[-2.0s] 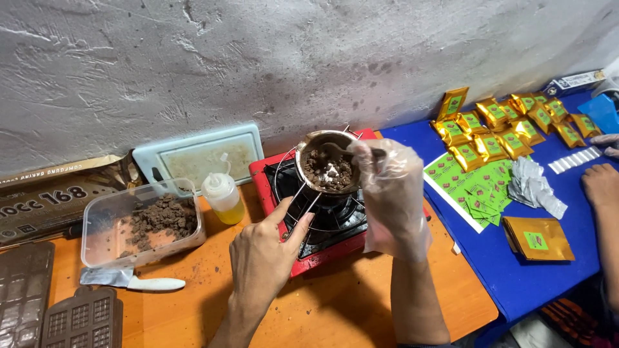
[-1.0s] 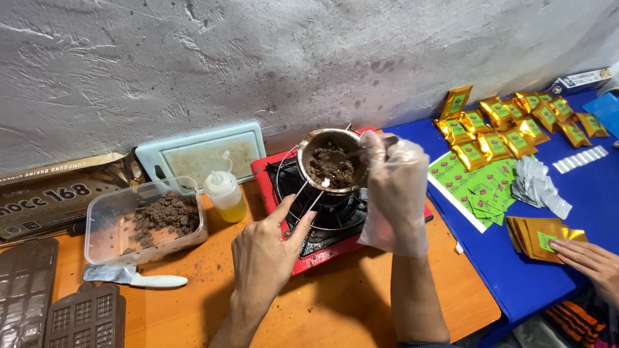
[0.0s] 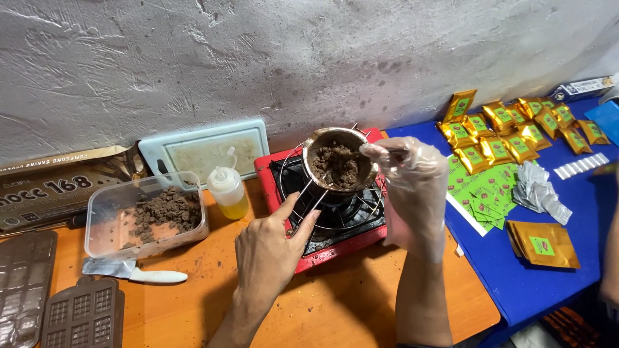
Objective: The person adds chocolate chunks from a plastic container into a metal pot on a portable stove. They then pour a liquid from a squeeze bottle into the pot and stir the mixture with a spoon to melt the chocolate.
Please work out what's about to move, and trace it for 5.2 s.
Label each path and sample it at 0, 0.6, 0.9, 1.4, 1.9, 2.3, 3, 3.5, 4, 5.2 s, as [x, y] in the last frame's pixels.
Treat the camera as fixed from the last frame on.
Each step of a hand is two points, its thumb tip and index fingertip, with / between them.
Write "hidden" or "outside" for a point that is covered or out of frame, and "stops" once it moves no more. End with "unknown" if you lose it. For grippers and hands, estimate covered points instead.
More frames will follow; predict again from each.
metal spoon: [362, 157] [345, 164] [354, 172] [377, 163] [362, 154] [370, 158] [359, 162] [370, 153] [380, 149] [351, 167]
right hand: [371, 147]/[366, 148] [333, 161]/[336, 163] [348, 171]/[349, 178] [389, 148]/[387, 156] [376, 152]/[370, 160] [385, 141]/[370, 157] [368, 144]/[356, 163] [400, 134]/[378, 147] [403, 139]/[387, 146] [353, 166]/[349, 175]

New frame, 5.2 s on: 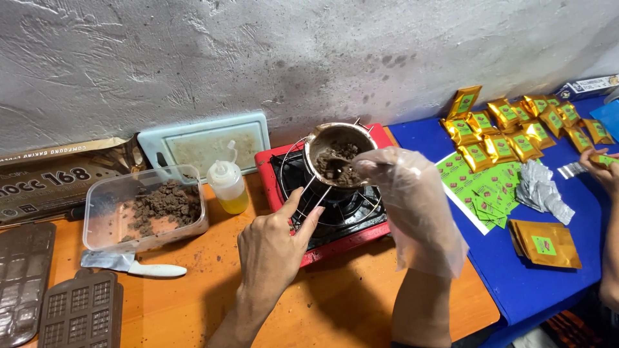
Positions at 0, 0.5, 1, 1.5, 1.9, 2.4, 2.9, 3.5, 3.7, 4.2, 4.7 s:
metal spoon: [354, 162] [378, 157] [371, 145] [372, 161] [372, 155] [377, 151] [376, 153] [369, 147] stops
right hand: [356, 162]/[351, 170] [389, 140]/[378, 151] [385, 133]/[381, 140] [378, 148]/[374, 159] [391, 135]/[372, 161] [407, 139]/[384, 146] [388, 132]/[383, 157] [379, 135]/[371, 157] [381, 133]/[370, 154] [388, 131]/[382, 165] [382, 134]/[373, 152]

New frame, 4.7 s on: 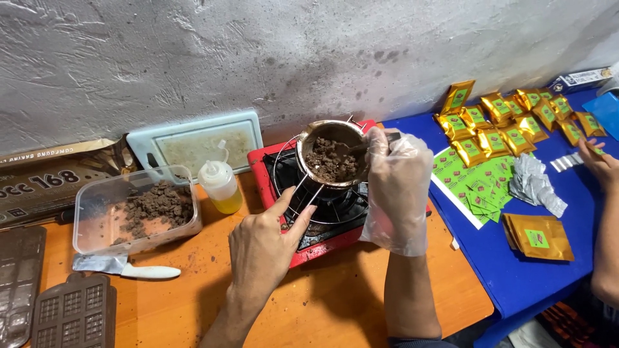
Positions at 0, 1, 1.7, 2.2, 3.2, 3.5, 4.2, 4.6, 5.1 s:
metal spoon: [362, 148] [341, 157] [360, 154] [372, 150] [359, 155] [373, 151] [367, 144] [359, 145] [366, 143]
right hand: [373, 131]/[365, 150] [351, 154]/[347, 160] [379, 138]/[368, 142] [404, 139]/[382, 144] [376, 138]/[360, 153] [404, 128]/[387, 138] [386, 122]/[374, 137] [372, 124]/[363, 146] [380, 123]/[376, 144]

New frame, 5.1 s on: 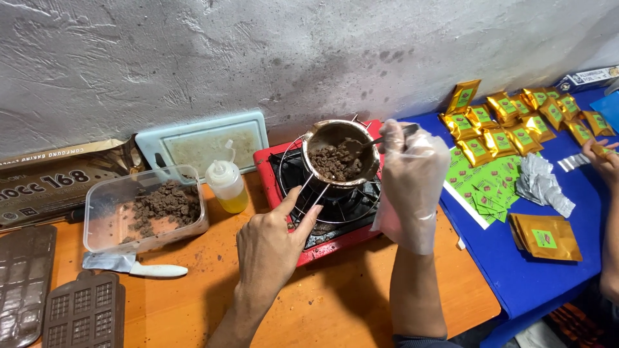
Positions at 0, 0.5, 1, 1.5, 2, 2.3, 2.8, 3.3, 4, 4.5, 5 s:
metal spoon: [373, 142] [376, 143] [386, 150] [388, 154] [384, 153] [374, 165] [367, 158] [348, 156] [367, 147] [368, 142] [371, 167]
right hand: [387, 122]/[383, 143] [391, 128]/[386, 136] [411, 142]/[400, 142] [412, 148]/[399, 148] [404, 147]/[397, 147] [383, 156]/[377, 160] [381, 150]/[372, 151] [350, 141]/[345, 144] [381, 132]/[375, 137] [375, 139]/[367, 142] [385, 153]/[382, 160]

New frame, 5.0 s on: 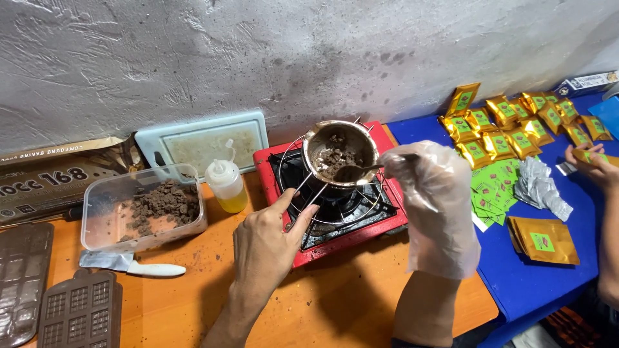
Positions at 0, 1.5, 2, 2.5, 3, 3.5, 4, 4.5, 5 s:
metal spoon: [372, 167] [374, 146] [373, 147] [400, 151] [369, 150] [363, 160] [359, 157] [377, 145] [368, 146]
right hand: [386, 153]/[384, 161] [392, 129]/[383, 142] [405, 128]/[388, 133] [441, 135]/[419, 145] [378, 142]/[377, 146] [378, 140]/[366, 148] [379, 144]/[369, 147] [405, 129]/[388, 138] [394, 132]/[377, 141]

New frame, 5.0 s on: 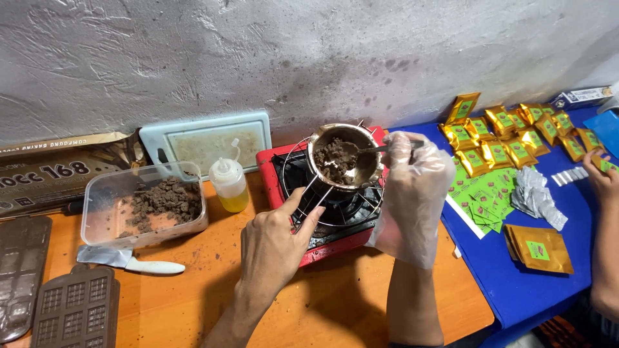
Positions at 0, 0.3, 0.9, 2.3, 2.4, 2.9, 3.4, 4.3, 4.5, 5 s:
metal spoon: [375, 149] [362, 153] [369, 150] [350, 162] [355, 168] [379, 173] [366, 146] [376, 149] [363, 162] [354, 156]
right hand: [401, 136]/[384, 145] [377, 139]/[373, 149] [389, 134]/[382, 158] [369, 148]/[382, 183] [363, 170]/[363, 170] [405, 160]/[390, 171] [377, 134]/[371, 150] [384, 137]/[376, 149] [384, 162]/[365, 162] [370, 149]/[358, 157]

